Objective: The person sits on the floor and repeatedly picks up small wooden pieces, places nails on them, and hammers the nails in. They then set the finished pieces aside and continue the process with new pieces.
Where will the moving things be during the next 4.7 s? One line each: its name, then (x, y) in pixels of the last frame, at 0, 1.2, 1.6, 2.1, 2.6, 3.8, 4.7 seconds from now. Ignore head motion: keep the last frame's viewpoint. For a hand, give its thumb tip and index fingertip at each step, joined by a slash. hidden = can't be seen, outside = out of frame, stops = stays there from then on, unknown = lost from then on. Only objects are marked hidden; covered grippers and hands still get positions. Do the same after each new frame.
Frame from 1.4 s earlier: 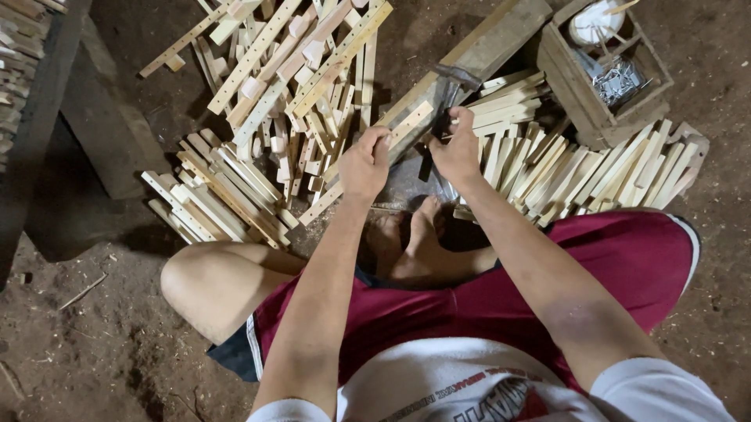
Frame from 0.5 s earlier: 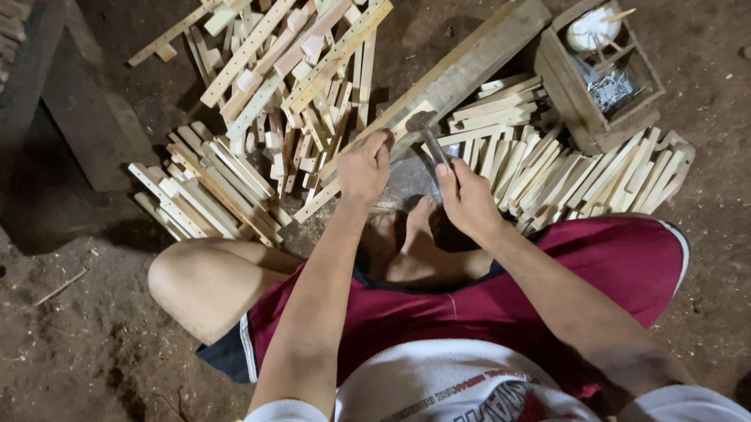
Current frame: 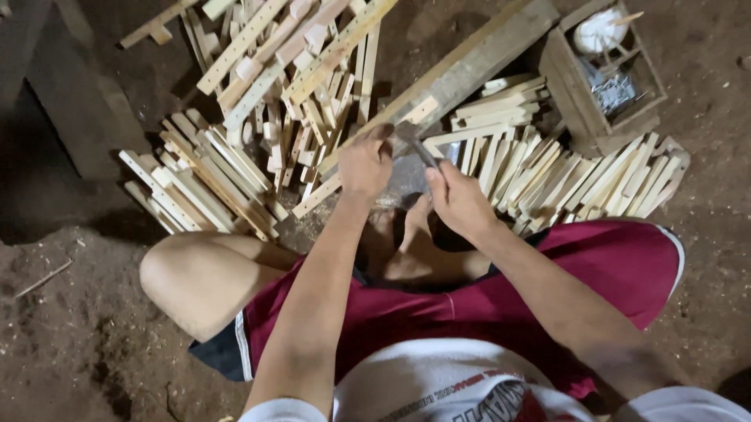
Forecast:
claw hammer: (418, 147) (433, 147) (432, 145) (412, 146) (465, 102) (468, 97) (468, 97)
wooden slat assembly with drilled holes: (365, 157) (365, 154) (366, 155) (366, 157) (356, 139) (224, 170) (227, 163)
left hand: (385, 148)/(388, 129) (399, 145)/(388, 127) (397, 150)/(388, 134) (397, 149)/(386, 143) (364, 148)/(356, 143) (227, 168)/(215, 173) (240, 137)/(234, 137)
right hand: (432, 173)/(436, 179) (437, 172)/(436, 176) (434, 170)/(432, 175) (428, 170)/(437, 177) (459, 130)/(471, 118) (405, 163)/(402, 156) (375, 202)/(370, 184)

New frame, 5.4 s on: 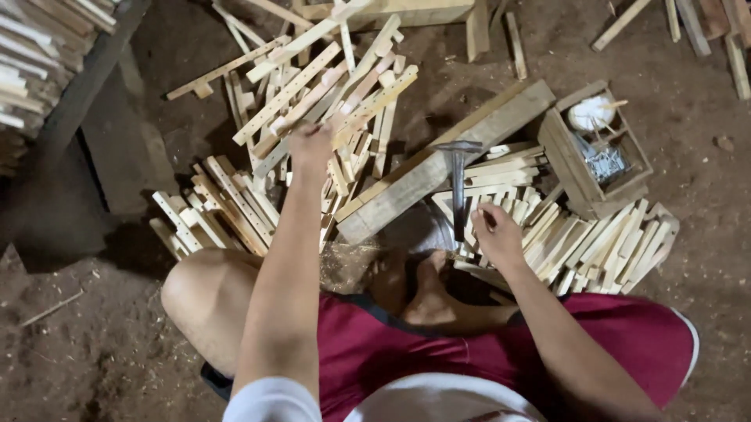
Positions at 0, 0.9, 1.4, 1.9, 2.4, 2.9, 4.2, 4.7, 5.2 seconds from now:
pinkish wooden slat with blocks: (356, 96) (423, 172) (421, 171) (423, 180) stops
short pale wooden stick: hidden hidden (461, 228) (433, 230) (409, 215) (411, 197) (440, 222) (439, 224) (451, 218)
thin glue applicator stick: hidden hidden hidden hidden hidden hidden (619, 117) (614, 124) (600, 142)
left hand: (330, 125)/(327, 134) (375, 225)/(363, 213) (355, 209)/(352, 214) (438, 236)/(424, 211) (382, 180)/(394, 193) (415, 187)/(411, 178) (446, 211)/(438, 201) (446, 214)/(435, 205) (450, 206)/(453, 209)
right hand: (471, 213)/(477, 207) (475, 174)/(475, 176) (476, 237)/(476, 227) (439, 260)/(437, 258) (432, 248)/(433, 264) (470, 225)/(469, 231) (617, 139)/(600, 136) (616, 143)/(599, 146) (599, 147)/(591, 150)

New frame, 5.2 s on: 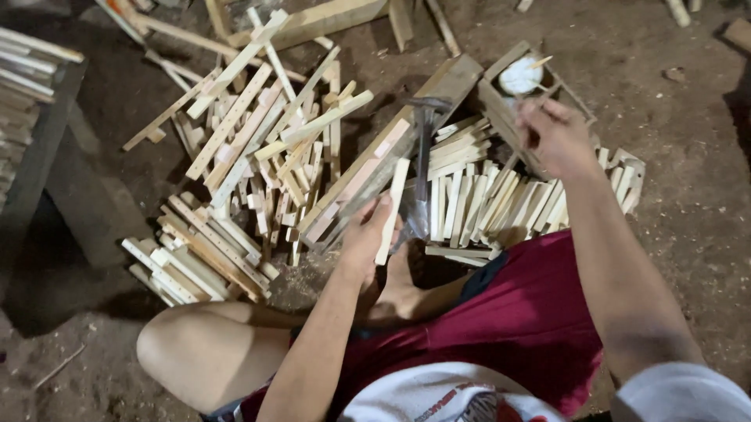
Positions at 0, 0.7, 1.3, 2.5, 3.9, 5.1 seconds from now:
short pale wooden stick: (392, 211) (398, 219) (371, 200) (374, 157) (371, 167) (373, 168)
thin glue applicator stick: (516, 108) (432, 172) (394, 258) (535, 77) (538, 86) (538, 86)
left hand: (386, 201)/(395, 202) (392, 210)/(402, 203) (364, 190)/(376, 199) (374, 181)/(367, 170) (374, 170)/(369, 161) (383, 171)/(373, 160)
right hand: (522, 112)/(516, 116) (449, 180)/(443, 181) (416, 253)/(409, 247) (522, 83)/(533, 69) (539, 122)/(546, 114) (576, 116)/(571, 109)

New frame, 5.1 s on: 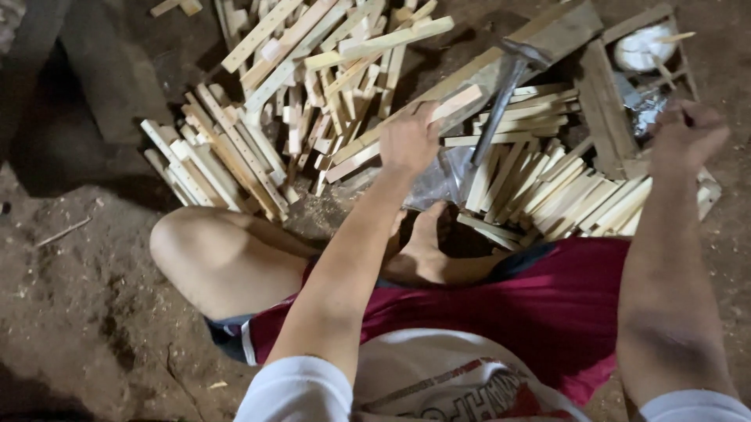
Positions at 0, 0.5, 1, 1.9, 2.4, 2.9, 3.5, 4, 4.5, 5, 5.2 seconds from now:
claw hammer: (502, 96) (502, 96) (502, 96) (497, 114) (470, 126) (485, 131) (490, 134) (470, 133) (473, 124) (516, 95) (516, 95)
small metal nail: (683, 114) (447, 119) (430, 113) (437, 111) (435, 111) hidden hidden hidden hidden hidden hidden
left hand: (443, 122)/(436, 107) (439, 127)/(438, 107) (441, 116)/(441, 111) (437, 114)/(437, 109) (434, 122)/(436, 114) (432, 131)/(428, 121) (438, 127)/(432, 116) (438, 128)/(431, 120) (431, 131)/(425, 129) (437, 128)/(429, 115) (432, 128)/(425, 114)
right hand: (679, 118)/(678, 109) (473, 115)/(472, 111) (456, 119)/(455, 114) (501, 151)/(488, 158) (474, 161)/(477, 176) (488, 161)/(481, 177) (486, 170)/(479, 172) (471, 163)/(477, 179) (468, 156)/(472, 173) (493, 128)/(500, 127) (496, 125)/(490, 134)

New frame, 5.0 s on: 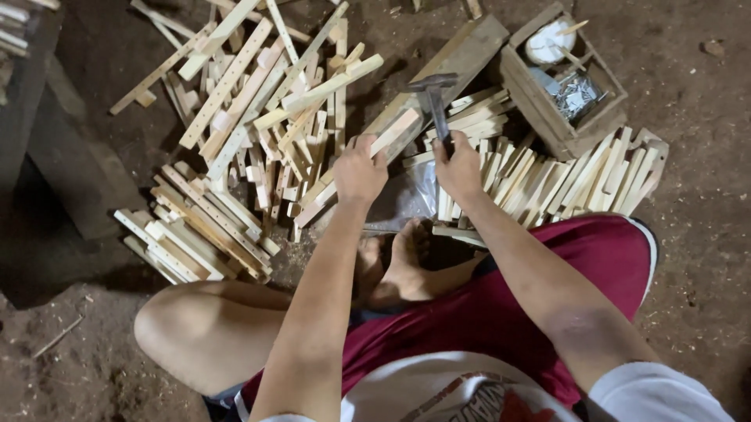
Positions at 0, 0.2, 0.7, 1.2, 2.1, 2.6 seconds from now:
small metal nail: hidden hidden hidden (589, 84) (372, 142) (374, 142)
right hand: (435, 142)/(443, 139) (437, 138)/(437, 147) (558, 103)/(562, 89) (589, 93)/(595, 88) (411, 125)/(415, 116) (441, 129)/(440, 135)

